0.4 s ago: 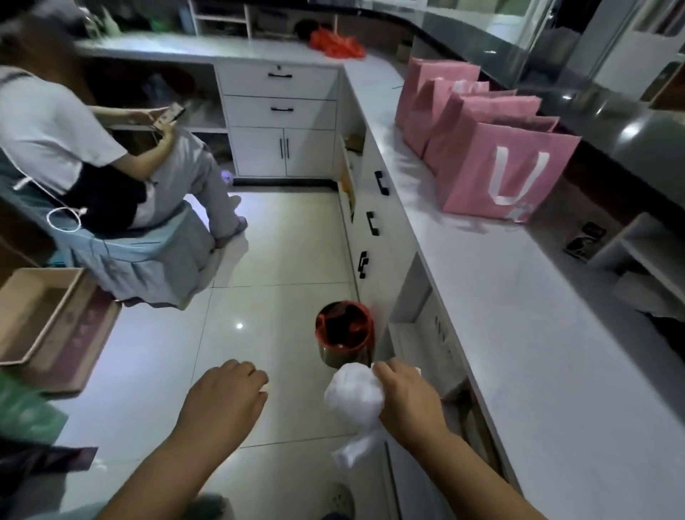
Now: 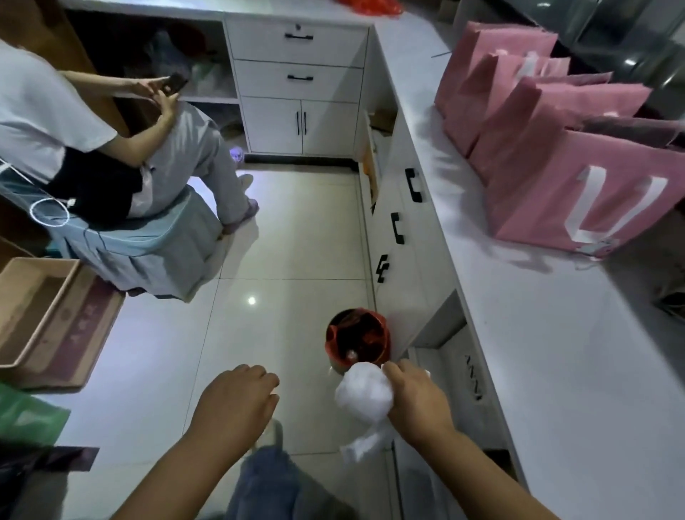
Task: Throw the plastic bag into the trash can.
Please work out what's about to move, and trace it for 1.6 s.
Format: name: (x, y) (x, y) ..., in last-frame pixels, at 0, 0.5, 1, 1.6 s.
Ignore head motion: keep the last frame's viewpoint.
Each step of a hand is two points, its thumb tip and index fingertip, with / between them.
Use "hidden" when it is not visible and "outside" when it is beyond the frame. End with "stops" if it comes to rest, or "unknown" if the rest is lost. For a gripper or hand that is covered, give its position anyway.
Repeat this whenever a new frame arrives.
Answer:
crumpled white plastic bag: (365, 396) (362, 311) (363, 321) (344, 342)
left hand: (271, 420)/(269, 409) (284, 309)/(286, 300) (316, 331)/(328, 324) (311, 343)/(317, 338)
right hand: (386, 396)/(384, 379) (364, 345)/(375, 315) (355, 342)/(372, 325) (348, 356)/(356, 345)

